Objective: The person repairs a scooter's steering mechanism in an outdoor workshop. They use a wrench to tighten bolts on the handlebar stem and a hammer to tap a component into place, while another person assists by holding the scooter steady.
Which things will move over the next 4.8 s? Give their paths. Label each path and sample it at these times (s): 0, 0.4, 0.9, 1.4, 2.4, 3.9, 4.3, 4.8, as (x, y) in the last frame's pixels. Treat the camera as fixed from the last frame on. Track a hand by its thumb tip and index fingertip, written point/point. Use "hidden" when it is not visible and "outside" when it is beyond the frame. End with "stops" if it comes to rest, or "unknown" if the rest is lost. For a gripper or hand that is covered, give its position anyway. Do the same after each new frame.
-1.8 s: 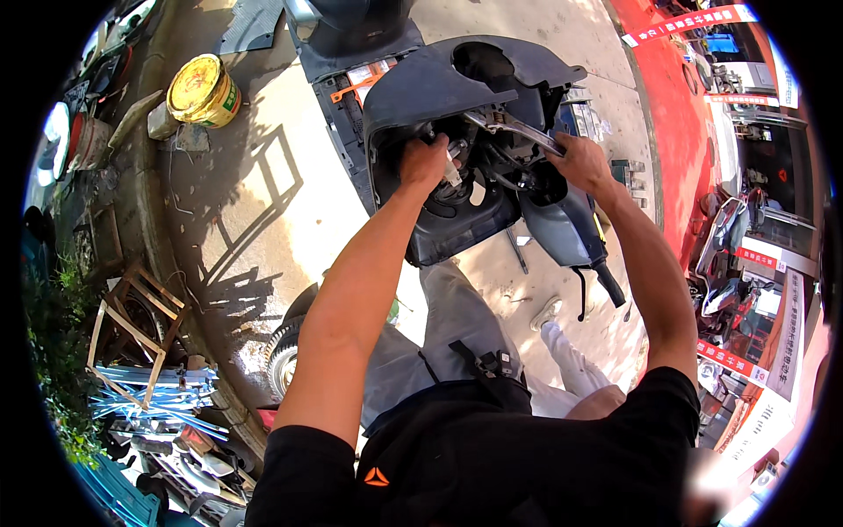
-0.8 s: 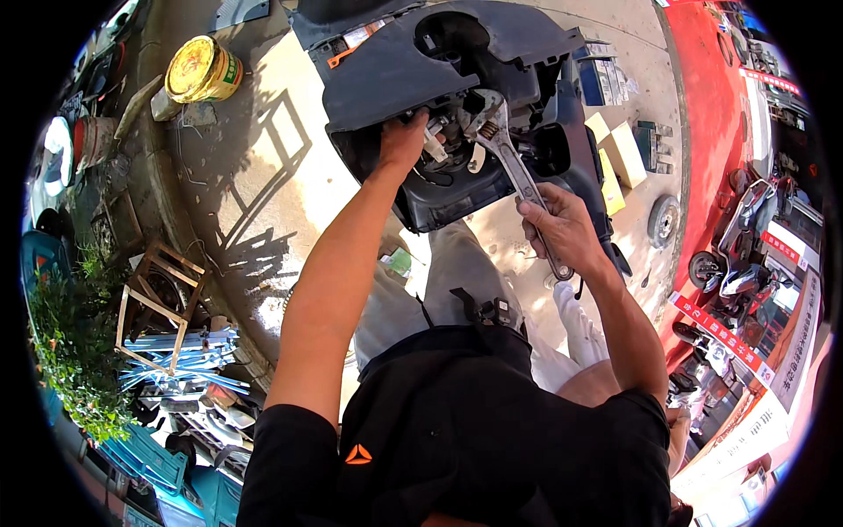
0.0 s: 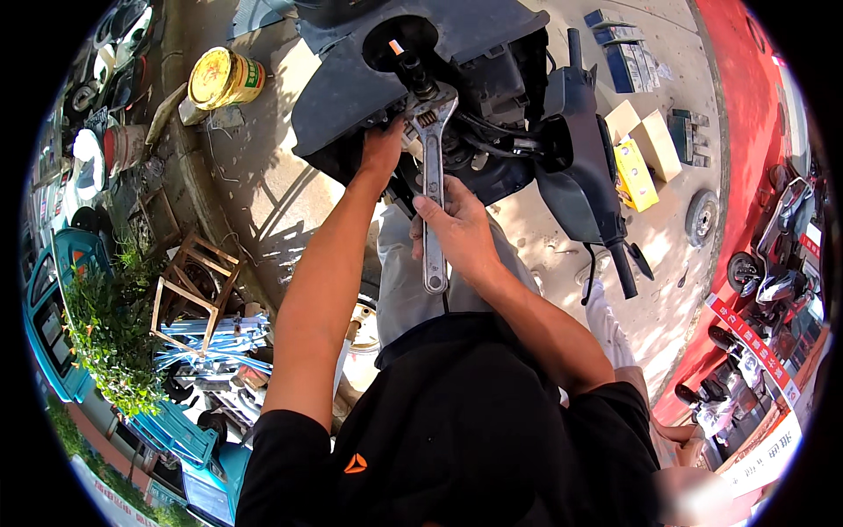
silver adjustable wrench: (433, 184) (483, 173) (474, 179) (477, 173) (514, 113) (479, 177) (521, 128) (482, 176)
left hand: (403, 115)/(391, 118) (416, 117)/(407, 120) (405, 135)/(412, 121) (411, 133)/(409, 127) (402, 142)/(396, 136) (400, 139)/(399, 123) (403, 120)/(398, 121) (411, 119)/(387, 123)
right hand: (420, 194)/(420, 189) (446, 105)/(448, 137) (432, 101)/(429, 117) (436, 98)/(437, 116) (453, 98)/(481, 116) (440, 100)/(437, 135) (453, 87)/(472, 118) (450, 112)/(442, 133)

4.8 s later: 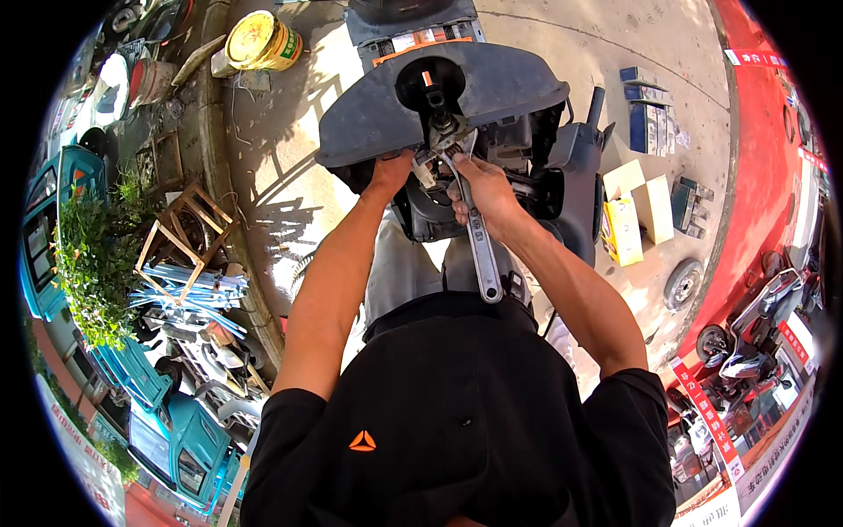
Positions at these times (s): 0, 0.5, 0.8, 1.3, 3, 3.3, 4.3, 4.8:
silver adjustable wrench: (470, 215) (536, 191) (520, 275) (511, 285) (515, 266) (511, 262) (512, 271) (507, 273)
metal steering stem nut: (443, 124) (443, 124) (436, 125) (423, 120) hidden hidden (435, 120) (434, 124)
left hand: (423, 143)/(401, 138) (425, 169)/(412, 151) (446, 127)/(425, 115) (441, 124)/(417, 125) (454, 125)/(427, 115) (444, 114)/(412, 103) (449, 124)/(428, 119) (446, 126)/(430, 127)
right hand: (457, 153)/(446, 169) (508, 147)/(503, 166) (509, 244)/(501, 259) (502, 255)/(494, 270) (517, 232)/(506, 240) (515, 230)/(506, 237) (516, 237)/(504, 245) (513, 240)/(499, 247)

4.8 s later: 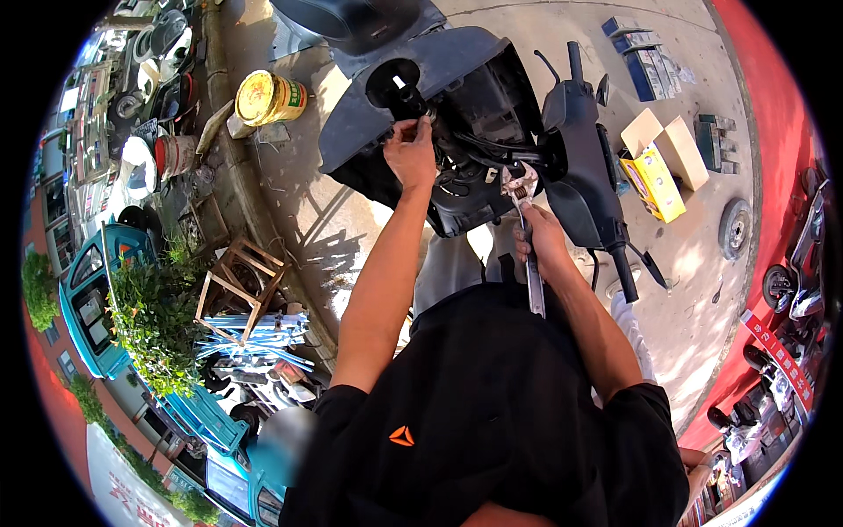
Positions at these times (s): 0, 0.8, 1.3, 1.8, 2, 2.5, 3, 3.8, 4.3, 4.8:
silver adjustable wrench: (528, 238) (524, 239) (522, 241) (507, 266) (509, 261) (526, 254) (512, 261) (493, 264) (497, 268) (500, 271)
metal steering stem nut: (420, 117) (418, 114) (415, 111) (422, 115) (422, 112) (409, 111) (409, 108) (407, 105) (415, 111) (411, 111)
left hand: (433, 116)/(420, 122) (433, 114)/(412, 115) (428, 115)/(404, 112) (439, 117)/(412, 113) (442, 113)/(419, 111) (431, 102)/(409, 111) (427, 105)/(406, 108) (423, 104)/(402, 107) (429, 113)/(410, 110) (420, 116)/(409, 113)
right hand: (525, 204)/(515, 216) (517, 206)/(509, 215) (521, 208)/(508, 216) (510, 230)/(499, 237) (511, 228)/(499, 234) (521, 223)/(512, 232) (508, 226)/(498, 237) (492, 234)/(483, 235) (495, 237)/(486, 243) (498, 239)/(490, 247)

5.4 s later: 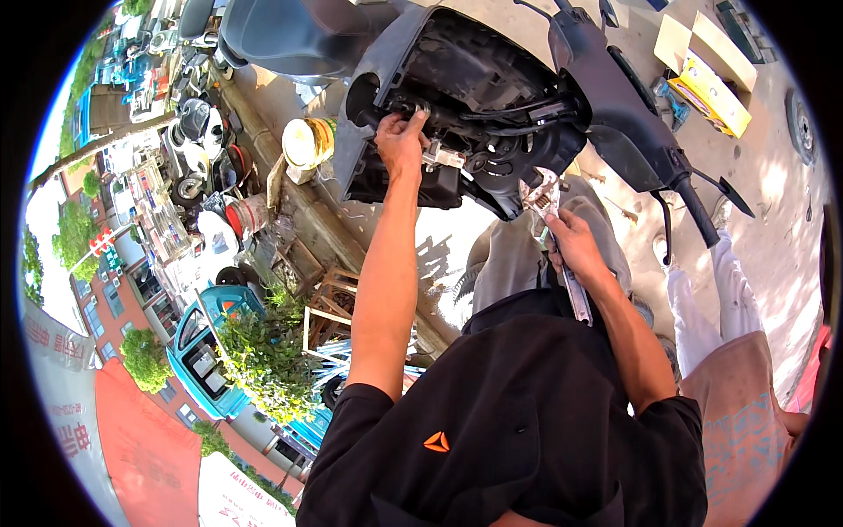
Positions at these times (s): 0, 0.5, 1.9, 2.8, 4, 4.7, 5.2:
silver adjustable wrench: (560, 246) (562, 246) (556, 239) (555, 235) (552, 230) (501, 281) (511, 300)
metal steering stem nut: (410, 113) (408, 112) (408, 112) (408, 111) (415, 147) (419, 162) hidden
left hand: (424, 109)/(408, 115) (419, 108)/(405, 115) (421, 106)/(412, 118) (421, 107)/(406, 115) (410, 150)/(406, 141) (411, 147)/(425, 140) (424, 122)/(416, 114)
right hand: (548, 214)/(544, 224) (548, 215)/(543, 222) (543, 209)/(541, 221) (539, 205)/(537, 214) (536, 201)/(536, 213) (491, 253)/(490, 256) (502, 274)/(503, 276)

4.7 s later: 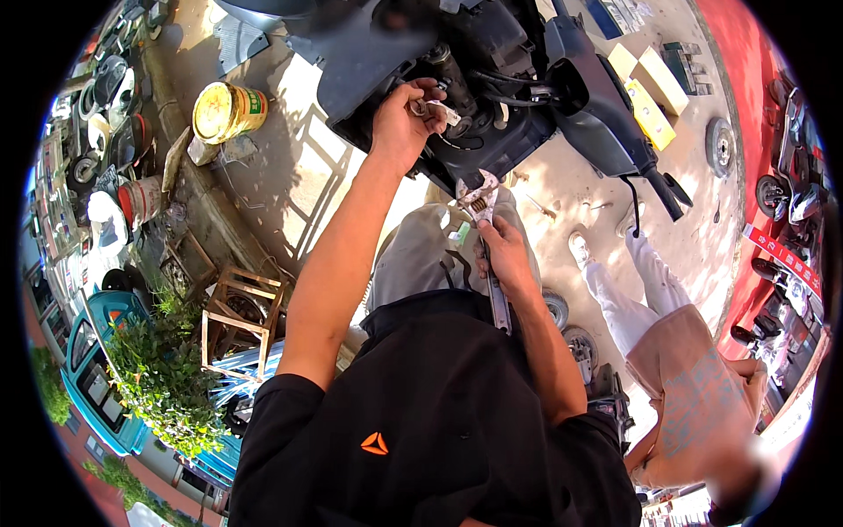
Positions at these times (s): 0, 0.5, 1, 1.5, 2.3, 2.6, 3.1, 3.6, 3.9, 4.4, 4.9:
silver adjustable wrench: (490, 253) (500, 271) (525, 294) (534, 258) (450, 159) (438, 155) (518, 253) (533, 259) (554, 232) (567, 200) (565, 196)
metal steering stem nut: (418, 108) hidden hidden hidden hidden hidden (441, 213) (517, 227) (536, 245) (536, 193) (515, 134)
left hand: (415, 89)/(432, 85) (437, 66)/(421, 59) (442, 53)/(424, 56) (447, 47)/(418, 55) (425, 187)/(444, 203) (451, 192)/(444, 216) (446, 221)/(450, 212) (521, 237)/(520, 224) (542, 249)/(533, 243) (541, 195)/(531, 190) (514, 138)/(514, 131)
right hand: (482, 221)/(475, 226) (496, 244)/(490, 248) (527, 268)/(521, 268) (534, 237)/(529, 236) (445, 93)/(435, 114) (437, 89)/(429, 107) (518, 252)/(512, 258) (537, 263)/(532, 265) (557, 239)/(551, 242) (574, 211)/(567, 214) (594, 211)/(594, 208)

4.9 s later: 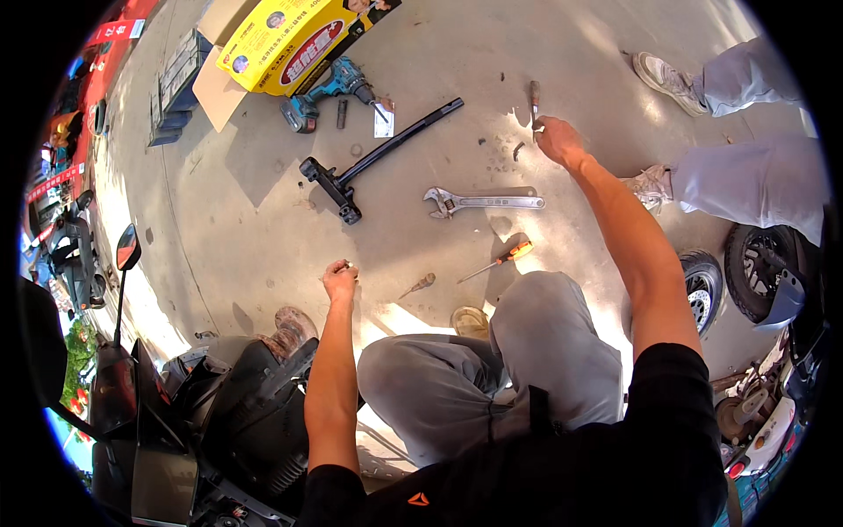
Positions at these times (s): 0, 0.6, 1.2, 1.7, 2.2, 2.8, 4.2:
dark-handled screwdriver: (533, 105) (522, 117) (352, 258) (279, 518) outside outside outside
metal steering stem nut: (348, 266) (354, 245) hidden hidden hidden hidden hidden
left hand: (356, 267)/(348, 262) (356, 254)/(337, 250) (303, 482)/(287, 477) outside outside outside/(184, 523) outside
right hand: (539, 133)/(535, 126) (540, 118)/(532, 113) (371, 244)/(351, 237) (288, 490)/(266, 486) outside outside outside

